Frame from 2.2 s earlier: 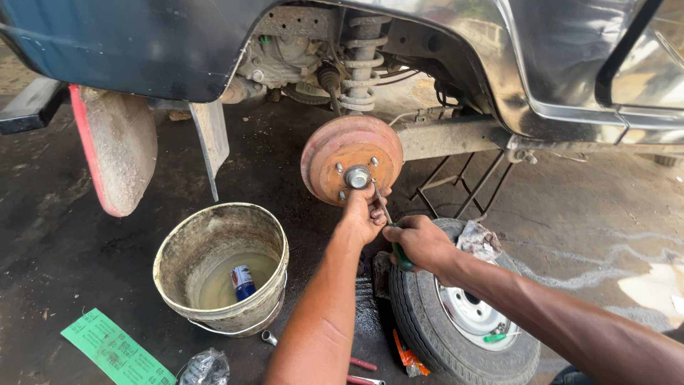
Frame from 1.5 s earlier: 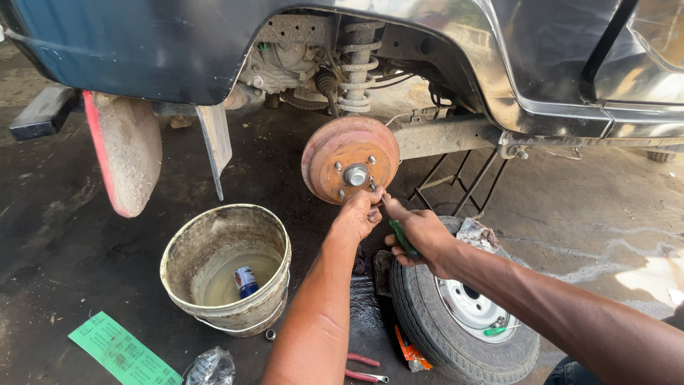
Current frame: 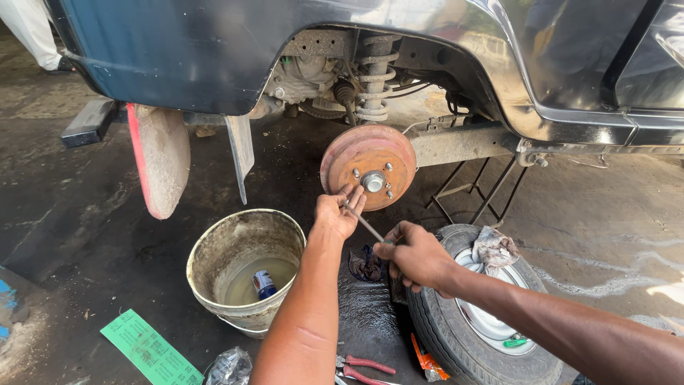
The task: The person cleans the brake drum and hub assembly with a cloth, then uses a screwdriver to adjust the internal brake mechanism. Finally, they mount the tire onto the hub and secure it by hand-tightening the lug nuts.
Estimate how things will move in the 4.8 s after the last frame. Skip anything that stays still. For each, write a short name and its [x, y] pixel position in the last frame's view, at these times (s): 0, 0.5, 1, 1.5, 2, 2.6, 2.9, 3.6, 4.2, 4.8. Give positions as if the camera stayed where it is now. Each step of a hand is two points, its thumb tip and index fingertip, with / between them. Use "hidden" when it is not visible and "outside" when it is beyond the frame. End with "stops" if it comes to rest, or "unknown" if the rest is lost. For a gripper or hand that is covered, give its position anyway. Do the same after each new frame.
large green-handled screwdriver: [378, 237] [383, 242] [381, 237] [391, 235] [392, 224] [370, 216] [367, 232] [359, 234] [359, 226] [364, 229]
left hand: [342, 195]/[351, 185] [338, 195]/[340, 184] [335, 193]/[337, 185] [343, 193]/[342, 189] [360, 176]/[368, 175] [350, 182]/[359, 185] [352, 187]/[368, 193] [360, 190]/[367, 194] stops
right hand: [376, 244]/[389, 248] [377, 250]/[391, 248] [378, 247]/[393, 239] [391, 247]/[400, 232] [388, 236]/[403, 225] [369, 233]/[385, 216] [358, 215]/[359, 216] [354, 223]/[351, 238] [357, 217]/[347, 234] [354, 227]/[357, 238]

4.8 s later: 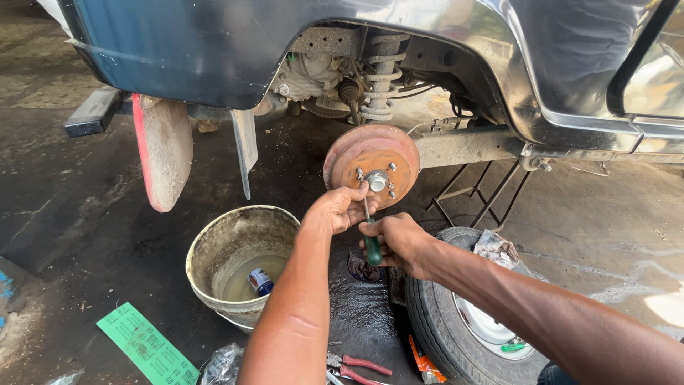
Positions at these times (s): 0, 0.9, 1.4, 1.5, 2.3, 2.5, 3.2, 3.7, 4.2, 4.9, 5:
large green-handled screwdriver: [370, 228] [371, 230] [371, 229] [373, 228] [369, 227] [372, 228] [372, 229] [374, 226] [371, 218] [378, 209] [386, 209]
right hand: [361, 226]/[363, 237] [358, 235]/[370, 248] [362, 230]/[369, 246] [366, 228]/[367, 243] [355, 235]/[369, 247] [364, 232]/[366, 242] [371, 222]/[365, 237] [377, 209]/[364, 227] [380, 218]/[365, 229] [391, 210]/[379, 218] [396, 209]/[383, 215]

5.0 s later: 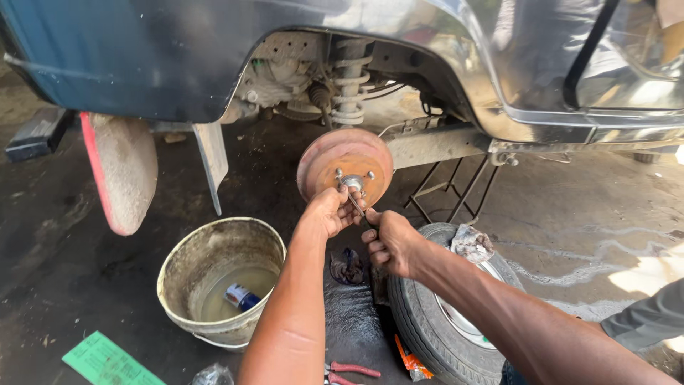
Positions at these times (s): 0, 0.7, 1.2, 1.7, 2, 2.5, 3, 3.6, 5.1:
large green-handled screwdriver: [364, 217] [397, 230] [394, 229] [391, 229] [385, 234] [388, 233] [388, 234] [386, 227] [381, 221]
left hand: [347, 188]/[356, 191] [379, 210]/[386, 215] [377, 210]/[385, 213] [375, 210]/[385, 210] [381, 208]/[381, 210] [385, 211]/[381, 217] [387, 213]/[382, 220] [383, 207]/[387, 212] [373, 202]/[379, 207]
right hand: [373, 217]/[361, 224] [404, 236]/[409, 236] [397, 241]/[407, 233] [393, 244]/[398, 236] [381, 241]/[389, 246] [388, 234]/[390, 250] [385, 239]/[394, 247] [391, 232]/[396, 239] [384, 220]/[377, 240]

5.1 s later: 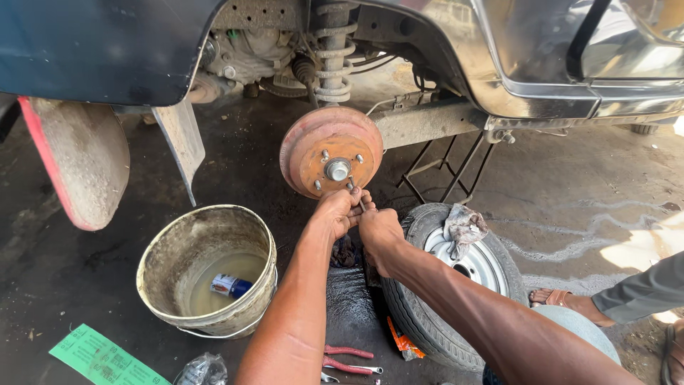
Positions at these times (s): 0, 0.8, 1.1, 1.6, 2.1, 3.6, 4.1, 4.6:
large green-handled screwdriver: [364, 211] [314, 299] [297, 321] [268, 360] [268, 360] [242, 356] [159, 348] [65, 350]
dirty white rag: [464, 228] [464, 228] [460, 228] [464, 220] [447, 229] [364, 251] [366, 251] [376, 244]
left hand: [359, 189]/[365, 195] [332, 268]/[329, 268] [303, 293]/[290, 287] [317, 264]/[313, 258] [325, 239]/[320, 234] [298, 358]/[304, 353] [222, 378]/[224, 376] [280, 361]/[272, 349]
right hand: [368, 209]/[361, 231] [398, 253]/[409, 245] [466, 234]/[473, 216] [453, 245]/[452, 217] [440, 223]/[441, 229] [366, 244]/[356, 239] [365, 243]/[358, 232] [375, 231]/[370, 219]

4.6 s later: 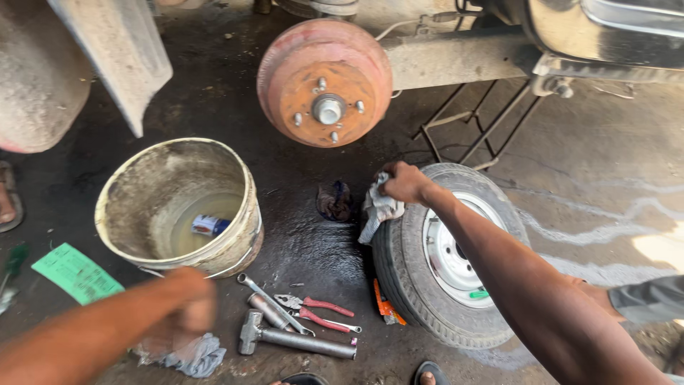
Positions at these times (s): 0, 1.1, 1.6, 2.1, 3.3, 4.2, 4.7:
tire on a silver rim: [453, 255] [453, 255] [453, 255] [453, 255] [453, 255] [462, 238] [444, 229]
dirty white rag: [378, 205] [280, 331] stops
small green screwdriver: [480, 294] [480, 294] [480, 294] [483, 283] [339, 265] hidden hidden
small brown sandpaper piece: hidden [440, 251] [398, 234] [336, 300] [335, 306] stops
left hand: [253, 314]/[250, 298] [349, 247]/[342, 232] [393, 234]/[395, 236] [359, 271]/[355, 265] [368, 247]/[364, 257] [411, 223]/[377, 216] [394, 207]/[367, 187]
right hand: [382, 189]/[380, 174] [439, 258]/[439, 256] [431, 223]/[424, 219] [492, 290]/[481, 282] [410, 211]/[409, 215] [446, 201]/[462, 219] [431, 195]/[437, 209]

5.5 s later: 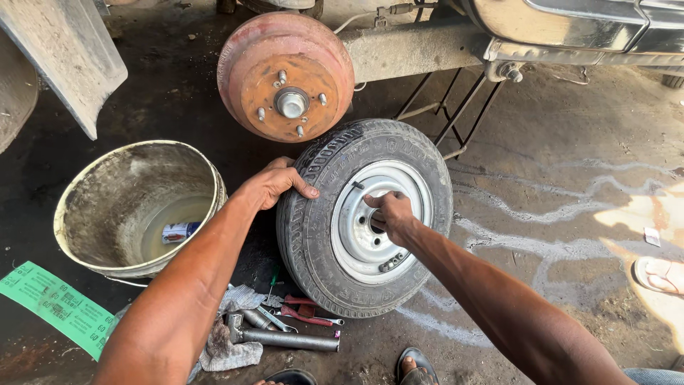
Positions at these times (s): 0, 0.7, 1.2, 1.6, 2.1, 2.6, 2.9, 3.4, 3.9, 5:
tire on a silver rim: [367, 219] [383, 223] [386, 240] [416, 255] [351, 184] [285, 125] [290, 112] [286, 115] [271, 103] [296, 102]
left hand: [313, 194]/[312, 173] [331, 203]/[321, 160] [343, 231]/[299, 177] [362, 256]/[312, 186] [214, 151]/[194, 70] [135, 139]/[131, 81] [151, 136]/[137, 77] [161, 144]/[147, 95] [152, 141]/[138, 89] [106, 292]/[115, 286]
right hand: [368, 196]/[376, 198] [430, 224]/[472, 203] [438, 234]/[478, 215] [476, 243]/[529, 219] [450, 173]/[527, 144] [385, 101]/[473, 48] [386, 90]/[471, 22] [376, 80]/[441, 2] [360, 78]/outside [375, 49]/outside

